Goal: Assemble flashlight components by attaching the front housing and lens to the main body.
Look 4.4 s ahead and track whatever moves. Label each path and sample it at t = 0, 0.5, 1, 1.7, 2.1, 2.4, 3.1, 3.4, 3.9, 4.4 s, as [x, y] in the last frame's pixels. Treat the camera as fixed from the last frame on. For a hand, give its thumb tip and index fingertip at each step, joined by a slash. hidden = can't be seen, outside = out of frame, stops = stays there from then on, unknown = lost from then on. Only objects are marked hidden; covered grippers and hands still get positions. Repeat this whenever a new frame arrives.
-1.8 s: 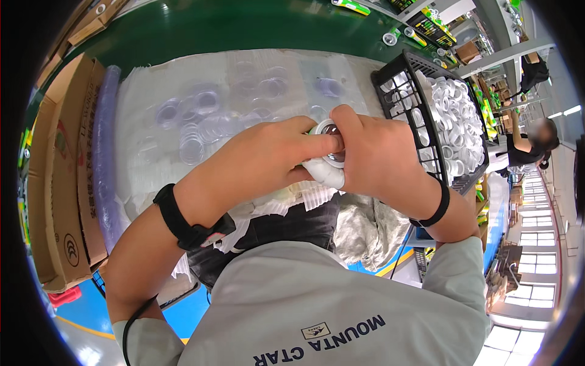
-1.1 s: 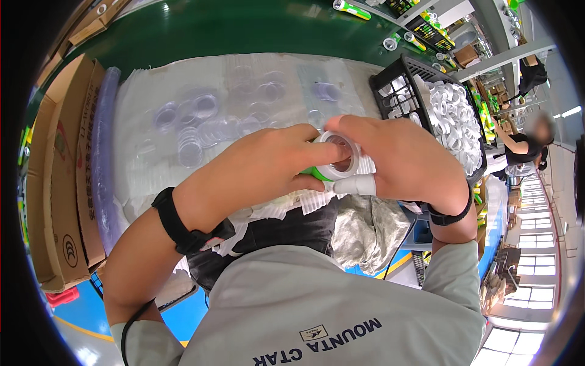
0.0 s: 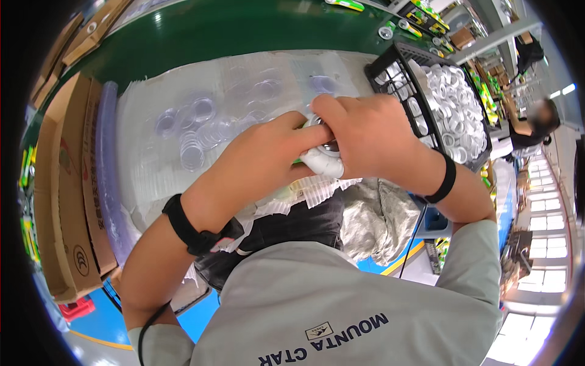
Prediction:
yellow and green flashlight: [315, 149] [320, 153] [325, 153] [315, 151] [320, 160] [338, 199] [337, 152] [360, 160] [335, 147] [269, 41]
left hand: [308, 170]/[326, 143] [312, 170]/[334, 140] [308, 172]/[332, 138] [310, 168]/[330, 133] [321, 204]/[314, 155] [326, 241]/[330, 195] [311, 190]/[303, 149] [344, 200]/[326, 169] [329, 174]/[314, 143] [260, 54]/[260, 37]
right hand: [330, 147]/[322, 113] [326, 175]/[333, 124] [325, 173]/[327, 114] [314, 156]/[330, 120] [340, 169]/[339, 119] [384, 222]/[355, 159] [392, 141]/[344, 112] [381, 143]/[361, 136] [385, 128]/[361, 96] [340, 140]/[339, 124]

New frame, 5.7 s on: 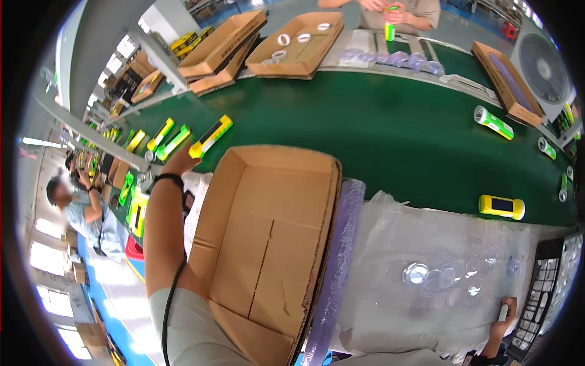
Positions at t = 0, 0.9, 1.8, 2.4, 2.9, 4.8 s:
yellow and green flashlight: [211, 135] [191, 73] [422, 353] [418, 345] [419, 348] outside
left hand: [199, 161]/[190, 138] [174, 97]/[165, 65] outside/[389, 364] [419, 364]/[422, 356] [436, 360]/[438, 346] outside/[450, 348]
right hand: [504, 305]/[504, 305] [512, 309]/[514, 304] [414, 353]/[421, 332] [409, 345]/[415, 322] [405, 343]/[409, 327] outside

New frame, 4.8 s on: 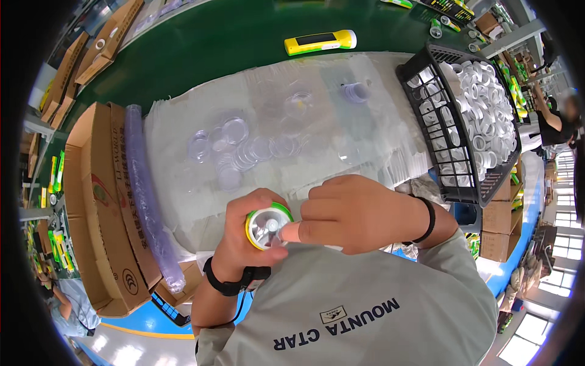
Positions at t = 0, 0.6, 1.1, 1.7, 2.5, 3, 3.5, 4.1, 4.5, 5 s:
yellow and green flashlight: [270, 227] [263, 228] [277, 228] [272, 220] [291, 217] [256, 222] [268, 221] [272, 233] [269, 228] [284, 216]
white plastic ring: hidden hidden hidden hidden hidden [453, 102] [346, 146] [271, 230] [270, 230] [284, 213]
left hand: [289, 254]/[262, 197] [285, 256]/[262, 203] [298, 259]/[267, 202] [300, 249]/[271, 200] [306, 221]/[307, 175] [267, 248]/[235, 192] [297, 242]/[241, 186] [294, 227]/[238, 198] [262, 229]/[282, 223] [271, 228]/[286, 216]
right hand: [321, 232]/[292, 234] [315, 237]/[284, 238] [291, 220]/[253, 158] [271, 235]/[244, 160] [469, 136]/[465, 125] [444, 120]/[450, 83] [347, 168]/[340, 132] [301, 229]/[273, 225] [301, 228]/[275, 224] [308, 214]/[296, 197]

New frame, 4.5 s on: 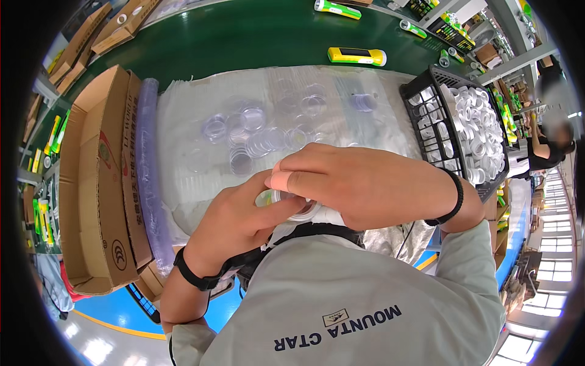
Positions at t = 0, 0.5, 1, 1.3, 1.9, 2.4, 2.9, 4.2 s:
yellow and green flashlight: [291, 203] [301, 198] [296, 213] [291, 210] [309, 231] [340, 219] [338, 228] [249, 34]
white plastic ring: [296, 201] [305, 191] [307, 200] [303, 189] [334, 188] [352, 178] [340, 175] [277, 27]
left hand: [277, 210]/[303, 201] [287, 208]/[308, 193] [292, 207]/[311, 192] [293, 207]/[310, 192] [315, 246]/[318, 204] [339, 246]/[326, 206] [345, 246]/[339, 211] [274, 46]/[265, 27]
right hand: [326, 201]/[303, 194] [328, 195]/[319, 176] [296, 217]/[293, 180] [295, 201]/[292, 161] [333, 211]/[313, 167] [351, 191]/[332, 165] [346, 180]/[327, 142] [360, 166]/[365, 144]

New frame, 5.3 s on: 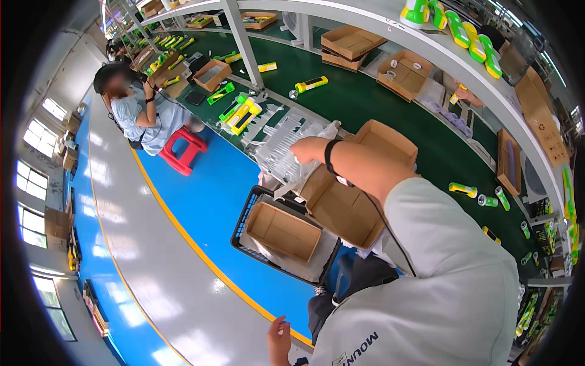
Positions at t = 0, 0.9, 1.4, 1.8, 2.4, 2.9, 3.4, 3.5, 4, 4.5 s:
green and yellow flashlight with loose reflector: [232, 108] [232, 108] [231, 98] [218, 148] [255, 284] [359, 299] [399, 315] [404, 312] [409, 315] [419, 298]
left hand: [287, 324]/[283, 316] [226, 116]/[224, 107] [230, 108]/[228, 97] [218, 155]/[216, 137] [254, 285]/[248, 274] [368, 299]/[347, 289] [395, 323]/[401, 302] [400, 322]/[402, 303] [405, 324]/[402, 309] [414, 308]/[408, 291]
right hand: [297, 158]/[294, 154] [285, 148]/[287, 132] [287, 150]/[288, 133] [288, 146]/[289, 131] [258, 172]/[251, 164] [351, 303]/[346, 286] [405, 310]/[394, 298] [410, 308]/[402, 297] [411, 319]/[409, 307] [427, 296]/[423, 294]

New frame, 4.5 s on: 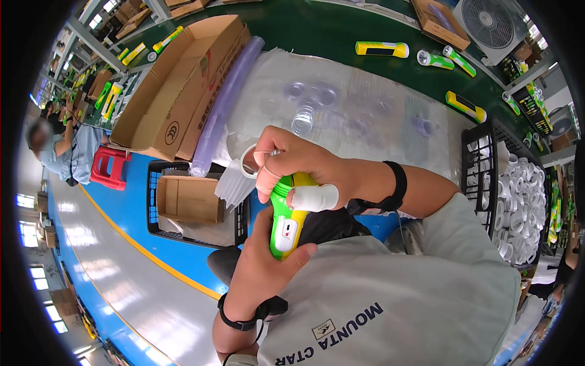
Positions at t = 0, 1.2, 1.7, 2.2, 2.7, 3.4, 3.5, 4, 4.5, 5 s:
green and yellow flashlight with loose reflector: [288, 220] [105, 126] [119, 97] stops
pair of yellow and green flashlights with white rims: [112, 102] [112, 102] [112, 102] [112, 102] [110, 109] [79, 77] [83, 66] [155, 74] [275, 135] [294, 133]
left hand: [311, 248]/[284, 213] [113, 144]/[106, 138] [110, 125]/[108, 117] [106, 117]/[105, 108] [113, 123]/[109, 113] [81, 100]/[75, 89] [85, 94]/[79, 79] [167, 137]/[164, 90] [285, 178]/[278, 148] [305, 183]/[293, 151]
right hand: [284, 203]/[272, 202] [258, 196]/[242, 190] [266, 214]/[262, 209] [245, 191]/[242, 188] [291, 231]/[279, 227] [252, 194]/[240, 185] [253, 198]/[238, 188] [240, 157]/[230, 153] [283, 88]/[261, 84] [288, 117]/[285, 100]

